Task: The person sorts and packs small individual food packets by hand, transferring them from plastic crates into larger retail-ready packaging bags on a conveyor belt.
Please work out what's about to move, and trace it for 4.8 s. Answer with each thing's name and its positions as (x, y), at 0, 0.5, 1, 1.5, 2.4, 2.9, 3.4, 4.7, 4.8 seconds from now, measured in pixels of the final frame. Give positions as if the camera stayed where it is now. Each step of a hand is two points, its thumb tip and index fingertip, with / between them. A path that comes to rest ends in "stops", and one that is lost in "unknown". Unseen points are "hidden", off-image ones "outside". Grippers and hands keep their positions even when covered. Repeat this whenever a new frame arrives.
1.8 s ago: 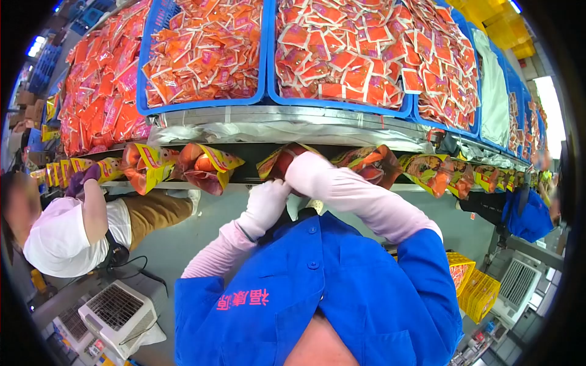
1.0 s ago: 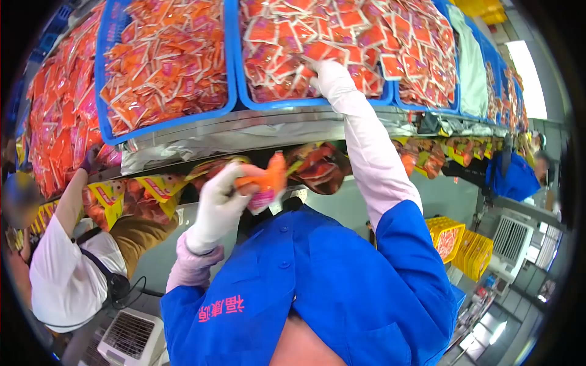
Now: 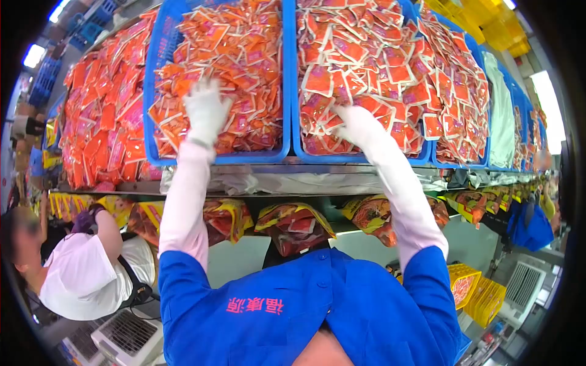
yellow retail bag: (226, 220) (226, 220) (339, 226) (305, 213) (320, 211) (297, 231) (371, 215) (371, 215) hidden
red white-edged food packet: hidden (346, 137) (369, 215) hidden hidden hidden hidden hidden hidden
left hand: (229, 94)/(215, 83) (240, 126)/(242, 120) (350, 251)/(353, 230) (298, 236)/(298, 235) (323, 246)/(322, 236) (280, 198)/(281, 198) (240, 126)/(244, 122) (240, 104)/(236, 100) (235, 114)/(240, 107)
right hand: (335, 130)/(334, 110) (358, 132)/(355, 130) (385, 217)/(385, 215) (303, 223)/(304, 220) (340, 243)/(341, 237) (314, 209)/(314, 207) (396, 137)/(395, 132) (375, 135)/(378, 132) (394, 142)/(395, 139)

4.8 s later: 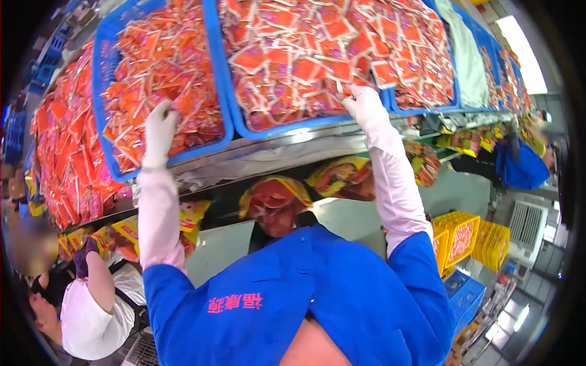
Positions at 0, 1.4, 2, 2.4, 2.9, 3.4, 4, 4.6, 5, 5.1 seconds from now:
yellow retail bag: hidden (275, 199) (342, 176) (315, 166) (288, 187) hidden hidden hidden hidden hidden
yellow retail bag: hidden (256, 212) (256, 212) (256, 212) (256, 212) (256, 212) (399, 179) (335, 170) (333, 194) (333, 194)
red white-edged food packet: hidden (321, 95) (375, 133) hidden hidden hidden hidden hidden hidden hidden
red white-edged food packet: hidden hidden hidden hidden hidden (308, 65) (422, 157) hidden hidden hidden
orange food packet: hidden hidden hidden hidden hidden hidden hidden hidden (321, 196) (332, 190)
left hand: (172, 113)/(177, 105) (186, 103)/(185, 100) (359, 213)/(368, 203) (317, 210)/(316, 209) (249, 177)/(248, 176) (184, 106)/(180, 106) (394, 179)/(394, 170) (337, 206)/(334, 205) (322, 184)/(329, 176) (333, 181)/(340, 171)
right hand: (340, 97)/(342, 95) (324, 95)/(325, 93) (373, 146)/(361, 128) (320, 201)/(322, 199) (284, 205)/(286, 200) (302, 79)/(308, 70) (426, 164)/(425, 163) (328, 181)/(330, 179) (308, 79)/(313, 77) (321, 83)/(324, 80)

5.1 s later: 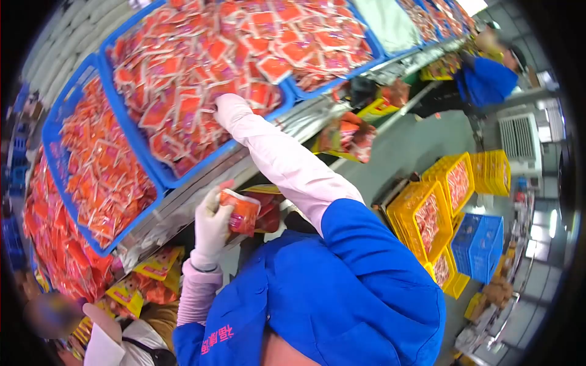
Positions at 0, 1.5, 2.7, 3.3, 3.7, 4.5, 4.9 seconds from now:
yellow retail bag: hidden (276, 176) (302, 158) (268, 179) (267, 187) (400, 110) (389, 113)
red white-edged food packet: hidden hidden (276, 132) (276, 132) (264, 137) hidden hidden
orange food packet: hidden hidden hidden hidden hidden (242, 124) (407, 118)
left hand: (236, 203)/(241, 190) (277, 215)/(274, 212) (205, 169)/(206, 161) (282, 204)/(278, 202) (146, 169)/(141, 162) (221, 133)/(214, 116) (399, 117)/(404, 116)
right hand: (219, 109)/(222, 104) (271, 202)/(269, 197) (301, 174)/(300, 167) (292, 203)/(288, 203) (262, 141)/(264, 122) (418, 110)/(420, 101) (391, 131)/(389, 120)

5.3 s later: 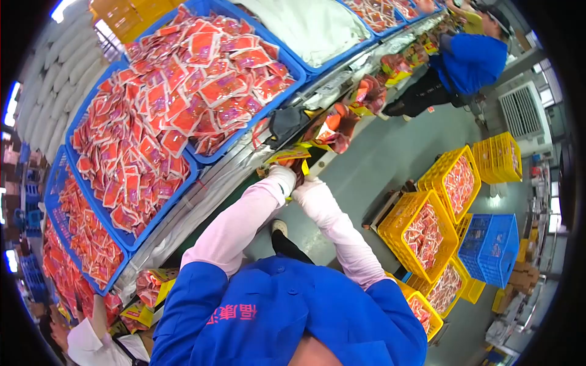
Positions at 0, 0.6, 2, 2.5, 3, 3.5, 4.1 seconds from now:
yellow retail bag: (289, 162) (267, 166) hidden hidden hidden hidden hidden
yellow retail bag: (156, 286) (184, 255) hidden hidden hidden hidden hidden
orange food packets: hidden hidden hidden hidden hidden (99, 240) (111, 278)
red white-edged food packet: hidden hidden hidden hidden hidden (126, 184) (121, 229)
left hand: (292, 180)/(287, 178) (191, 276)/(191, 278) (104, 149)/(104, 145) (114, 219)/(107, 205) (96, 214)/(90, 210) (102, 243)/(100, 236) (108, 280)/(104, 276)
right hand: (300, 197)/(300, 195) (191, 78)/(201, 55) (107, 127)/(111, 109) (122, 187)/(110, 166) (148, 199)/(133, 175) (124, 184)/(123, 177) (119, 234)/(115, 220)

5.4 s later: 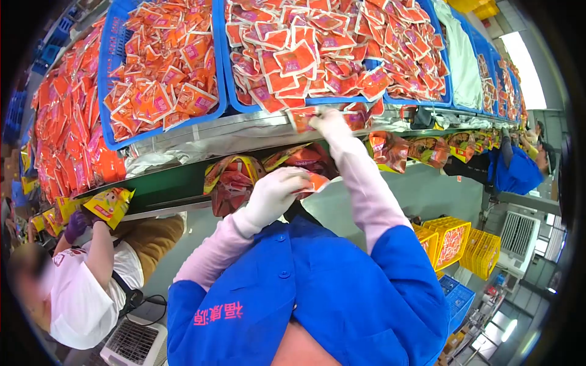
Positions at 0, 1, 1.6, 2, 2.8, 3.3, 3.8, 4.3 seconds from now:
yellow retail bag: (233, 183) (233, 183) (333, 156) (305, 159) (403, 156) stops
yellow retail bag: hidden hidden hidden hidden (247, 174) (317, 156) (307, 167) (263, 168)
orange food packet: hidden (173, 81) (321, 173) hidden hidden hidden hidden hidden
red white-edged food packet: hidden hidden (365, 114) (365, 114) (368, 135) hidden hidden hidden
orange food packet: hidden hidden hidden hidden (175, 102) (297, 171) hidden hidden
left hand: (297, 192)/(303, 183) (191, 104)/(188, 92) (310, 173)/(311, 167) (303, 179)/(298, 174) (189, 124)/(184, 118) (276, 165)/(279, 157) (287, 185)/(286, 177) (276, 185)/(273, 180)
right hand: (308, 117)/(310, 115) (348, 118)/(348, 110) (324, 194)/(329, 187) (324, 185)/(321, 182) (371, 151)/(366, 139) (308, 184)/(309, 177) (309, 193)/(310, 191) (284, 195)/(284, 193)

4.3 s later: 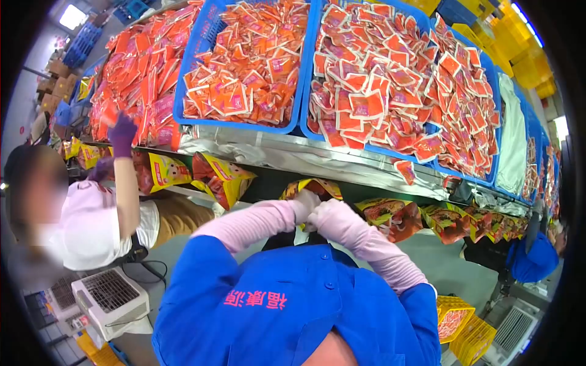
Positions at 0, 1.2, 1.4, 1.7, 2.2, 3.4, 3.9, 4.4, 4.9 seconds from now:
yellow retail bag: (311, 192) (435, 224) (435, 224) (435, 224) hidden hidden hidden hidden hidden
yellow retail bag: (223, 178) (329, 201) (320, 199) (320, 192) (369, 204) (369, 204) (369, 204) hidden hidden
yellow retail bag: hidden (246, 187) (246, 187) (246, 187) hidden (323, 198) (297, 192) (337, 203) (337, 203)
yellow retail bag: hidden hidden hidden hidden hidden (228, 187) (228, 187) (228, 187) (319, 195)
orange food packet: hidden hidden hidden hidden hidden hidden hidden (231, 87) (309, 205)
left hand: (314, 212)/(313, 207) (343, 221)/(347, 218) (331, 220)/(330, 217) (322, 201)/(320, 197) (254, 91)/(250, 87) (328, 215)/(333, 207) (297, 208)/(296, 199) (237, 100)/(232, 93) (293, 196)/(304, 194)
right hand: (319, 222)/(320, 221) (335, 241)/(341, 230) (340, 235)/(340, 234) (333, 226)/(332, 223) (377, 113)/(382, 102) (334, 224)/(334, 221) (311, 224)/(313, 224) (391, 141)/(396, 130) (305, 211)/(311, 210)

